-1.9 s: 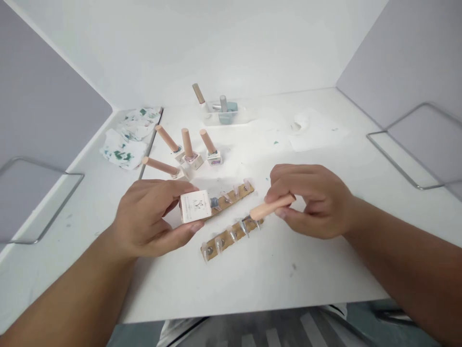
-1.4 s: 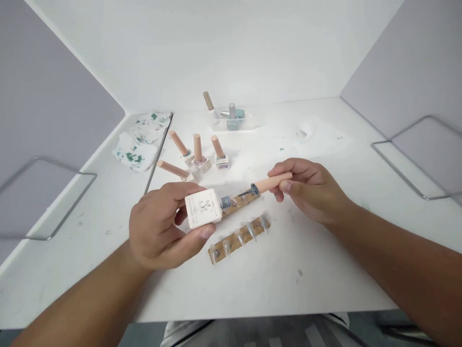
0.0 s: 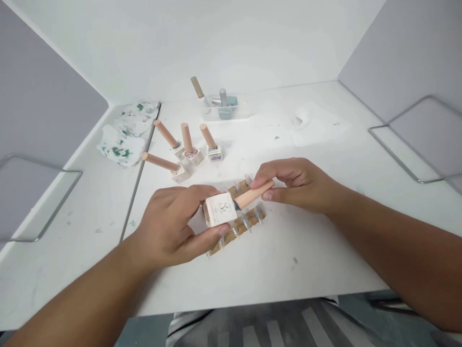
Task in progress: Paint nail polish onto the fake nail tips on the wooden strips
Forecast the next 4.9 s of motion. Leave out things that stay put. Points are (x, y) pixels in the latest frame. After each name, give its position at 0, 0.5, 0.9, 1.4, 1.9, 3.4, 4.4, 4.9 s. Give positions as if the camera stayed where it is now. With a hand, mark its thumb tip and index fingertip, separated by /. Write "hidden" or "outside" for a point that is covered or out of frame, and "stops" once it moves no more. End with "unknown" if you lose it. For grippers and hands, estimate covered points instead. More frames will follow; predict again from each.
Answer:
white square nail polish bottle: (221, 209) (217, 206) (212, 208) (213, 210) (211, 208) (208, 205) stops
peach nail polish brush cap: (254, 194) (263, 184) (267, 191) (266, 201) (266, 201) (266, 196) stops
left hand: (225, 221)/(222, 199) (222, 218)/(219, 198) (217, 222)/(212, 200) (218, 222)/(213, 200) (216, 219)/(210, 198) (210, 217)/(206, 197) stops
right hand: (265, 195)/(255, 191) (270, 186)/(262, 181) (273, 188)/(267, 191) (270, 196)/(277, 203) (267, 195)/(284, 202) (257, 189)/(290, 196) (259, 188)/(292, 196) (262, 191)/(290, 198)

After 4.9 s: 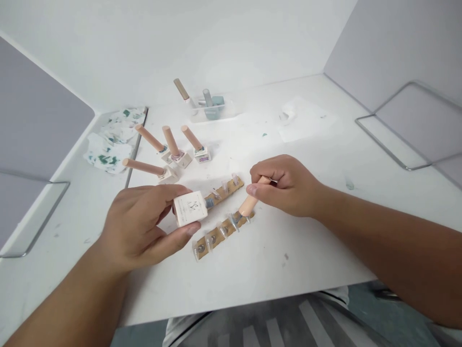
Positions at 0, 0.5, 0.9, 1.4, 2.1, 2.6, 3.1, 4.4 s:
peach nail polish brush cap: (254, 196) (253, 207) (255, 210) (254, 196) (249, 202) (248, 204) (247, 201) (250, 200)
right hand: (246, 190)/(275, 195) (247, 201)/(278, 201) (248, 204)/(281, 203) (252, 187)/(278, 196) (250, 198)/(262, 204) (250, 202)/(259, 206) (251, 200)/(256, 203) (256, 196)/(264, 202)

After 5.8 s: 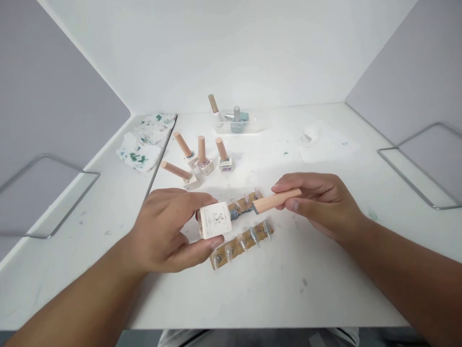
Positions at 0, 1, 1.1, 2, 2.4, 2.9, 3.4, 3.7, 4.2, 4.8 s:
white square nail polish bottle: (215, 220) (220, 228) (220, 229) (218, 229) stops
peach nail polish brush cap: (276, 200) (265, 215) (268, 214) (265, 222) stops
left hand: (222, 234)/(218, 209) (225, 246)/(226, 219) (225, 246)/(227, 218) (219, 244)/(220, 225) (221, 242)/(221, 223) (220, 242)/(219, 224) (219, 242)/(219, 223) (219, 243)/(219, 223) (218, 242)/(218, 223) (217, 241)/(220, 219)
right hand: (283, 202)/(276, 191) (278, 222)/(264, 213) (279, 219)/(266, 212) (272, 221)/(273, 227) (275, 226)/(269, 229) (280, 222)/(266, 231) (280, 220)/(265, 229) (280, 220)/(264, 226) (280, 219)/(263, 228) (285, 222)/(265, 230)

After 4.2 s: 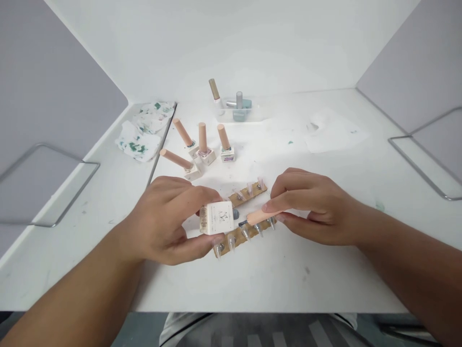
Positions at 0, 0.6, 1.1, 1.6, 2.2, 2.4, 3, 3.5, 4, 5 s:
white square nail polish bottle: (219, 218) (218, 215) (210, 220) (213, 216) (219, 215) (221, 214) (218, 217) (208, 211) (207, 204) (213, 206)
peach nail polish brush cap: (266, 214) (269, 213) (274, 192) (270, 195) (269, 200) (266, 202) (269, 207) (273, 200) (272, 213) (273, 221)
left hand: (221, 230)/(221, 212) (220, 230)/(222, 208) (214, 234)/(221, 201) (218, 232)/(221, 199) (222, 233)/(227, 204) (223, 232)/(227, 203) (223, 234)/(226, 203) (216, 232)/(221, 199) (215, 221)/(215, 196) (218, 222)/(219, 201)
right hand: (284, 209)/(266, 218) (289, 212)/(269, 219) (283, 194)/(275, 189) (280, 197)/(271, 190) (279, 201)/(268, 195) (275, 208)/(262, 199) (278, 202)/(267, 212) (279, 197)/(268, 206) (282, 213)/(274, 212) (287, 217)/(268, 225)

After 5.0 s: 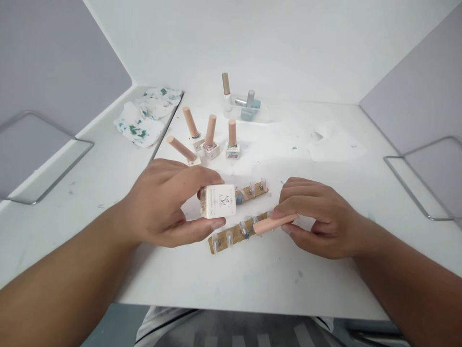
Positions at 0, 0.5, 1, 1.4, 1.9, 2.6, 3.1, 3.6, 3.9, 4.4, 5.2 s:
white square nail polish bottle: (219, 200) (220, 201) (219, 201) (219, 201) (220, 201) (218, 201) (220, 201) (232, 208) (222, 204) (223, 203) (221, 201)
peach nail polish brush cap: (275, 223) (272, 220) (270, 218) (270, 215) (272, 216) (282, 192) (278, 192) (273, 198) (286, 197) (276, 216) (275, 214)
left hand: (222, 217)/(226, 196) (221, 217)/(224, 197) (224, 218)/(222, 196) (224, 218)/(222, 196) (224, 217)/(224, 195) (220, 219)/(220, 188) (223, 220)/(225, 189) (235, 225)/(234, 198) (225, 219)/(229, 197) (226, 221)/(226, 198) (223, 218)/(225, 195)
right hand: (288, 220)/(270, 226) (288, 217)/(279, 227) (288, 214)/(274, 223) (288, 213)/(275, 219) (289, 214)/(275, 220) (287, 194)/(286, 189) (285, 195)/(284, 189) (281, 204)/(276, 197) (294, 197)/(289, 195) (287, 218)/(285, 225) (286, 214)/(285, 219)

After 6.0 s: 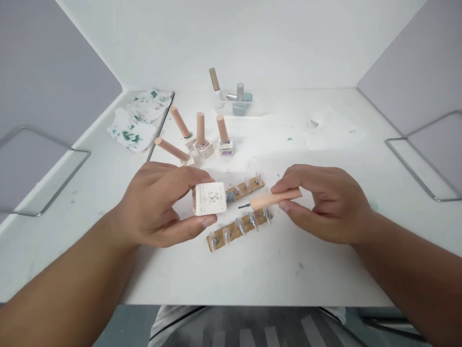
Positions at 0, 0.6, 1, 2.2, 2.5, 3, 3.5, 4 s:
white square nail polish bottle: (211, 199) (206, 195) (215, 201) (213, 203) (212, 202) (211, 201) (212, 204) (212, 215)
peach nail polish brush cap: (275, 199) (274, 183) (267, 191) (266, 207) (268, 206) (270, 205) (277, 187) (275, 186)
left hand: (215, 215)/(216, 191) (211, 213)/(208, 184) (222, 215)/(220, 189) (216, 219)/(217, 194) (217, 220)/(218, 191) (216, 218)/(218, 190) (217, 222)/(220, 191) (219, 229)/(223, 195)
right hand: (286, 200)/(281, 204) (280, 186)/(277, 180) (272, 197)/(268, 191) (277, 206)/(273, 210) (278, 206)/(274, 209) (280, 203)/(274, 208) (281, 186)/(278, 186) (282, 187)/(279, 185)

